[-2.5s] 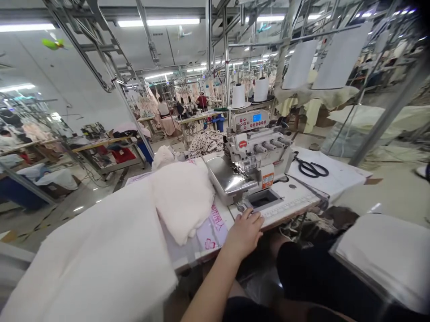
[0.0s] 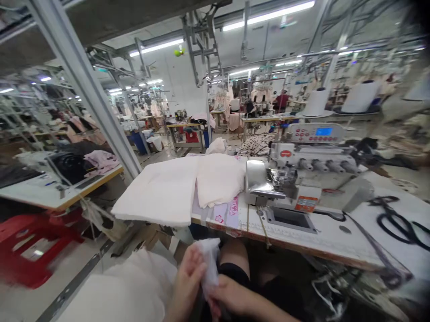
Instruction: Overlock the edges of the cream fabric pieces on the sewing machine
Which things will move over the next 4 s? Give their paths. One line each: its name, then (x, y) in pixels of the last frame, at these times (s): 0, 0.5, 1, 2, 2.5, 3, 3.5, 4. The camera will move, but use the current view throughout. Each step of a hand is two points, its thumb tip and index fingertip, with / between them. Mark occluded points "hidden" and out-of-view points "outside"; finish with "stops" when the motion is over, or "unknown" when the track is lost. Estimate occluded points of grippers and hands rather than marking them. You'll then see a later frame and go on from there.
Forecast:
thin translucent white scrap: (209, 262) (199, 284) (72, 224) hidden hidden hidden hidden hidden
left hand: (206, 267)/(203, 250) (180, 281)/(179, 283) (157, 231)/(144, 213) (177, 217)/(180, 199) (168, 203)/(170, 200) (165, 198)/(167, 199) (163, 185)/(162, 181) (173, 208)/(165, 196)
right hand: (205, 285)/(215, 301) (233, 293)/(241, 307) (224, 252)/(223, 256) (193, 205)/(193, 204) (195, 204)/(193, 203) (187, 201)/(184, 201) (180, 205)/(180, 207) (177, 217)/(173, 220)

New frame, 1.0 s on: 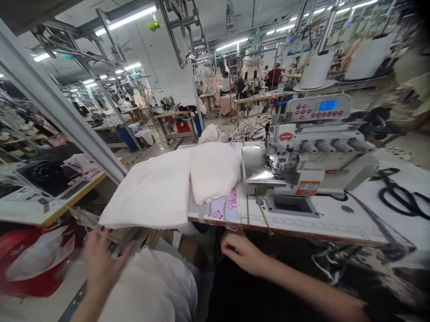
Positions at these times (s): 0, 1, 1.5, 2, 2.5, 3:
left hand: (150, 239)/(133, 222) (172, 220)/(173, 200) (160, 206)/(162, 202) (156, 201)/(159, 201) (150, 188)/(150, 183) (166, 212)/(155, 200)
right hand: (225, 251)/(225, 256) (188, 204)/(188, 203) (190, 203)/(188, 202) (181, 201)/(178, 201) (174, 207)/(173, 210) (172, 220)/(168, 223)

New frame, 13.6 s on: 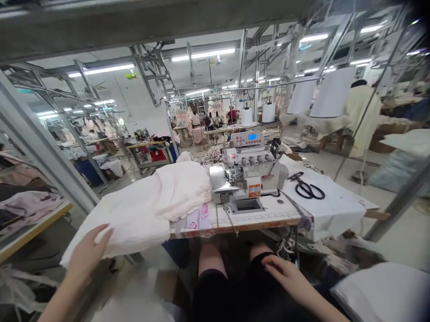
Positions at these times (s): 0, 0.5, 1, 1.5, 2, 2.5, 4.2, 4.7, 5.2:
cream fabric piece: (138, 207) (136, 207) (135, 207) (150, 195) (160, 191) (161, 191) (175, 179) (135, 179) (167, 194)
right hand: (266, 264)/(262, 266) (199, 185)/(198, 183) (197, 173)/(199, 173) (195, 174)/(195, 171) (199, 177)/(190, 173) (199, 177)/(191, 174) (186, 175)/(186, 172) (165, 207)/(168, 213) (189, 204)/(202, 204)

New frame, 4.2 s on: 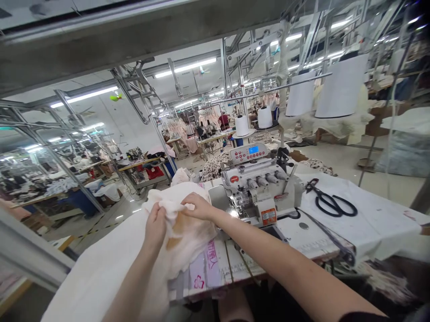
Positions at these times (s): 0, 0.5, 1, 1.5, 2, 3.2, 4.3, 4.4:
cream fabric piece: (168, 224) (67, 309) (140, 307) (219, 273) (171, 284) (215, 243) (229, 250) (232, 249)
right hand: (181, 213)/(181, 208) outside (183, 317)/(207, 298) (242, 248)/(254, 252) (221, 308)/(229, 310) (247, 214)/(249, 216) (250, 259)/(257, 267) (256, 262)/(261, 267)

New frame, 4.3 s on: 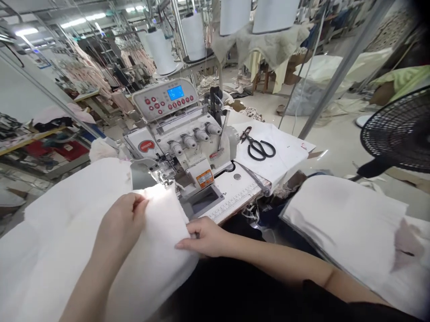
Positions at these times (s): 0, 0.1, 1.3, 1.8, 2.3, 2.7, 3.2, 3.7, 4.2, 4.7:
cream fabric piece: (148, 250) (151, 249) (128, 247) (120, 240) (124, 235) (117, 219) (109, 217) (110, 211) (108, 211) (111, 216)
left hand: (146, 202)/(145, 206) (148, 202)/(146, 205) (112, 213)/(110, 208) unknown
right hand: (176, 249)/(188, 247) (180, 254)/(190, 249) (183, 254)/(183, 245) (176, 253)/(178, 241) (175, 240)/(173, 226) (175, 235)/(175, 234) (171, 236)/(175, 233) (167, 231)/(174, 229) (167, 224)/(180, 228) (172, 222)/(177, 231)

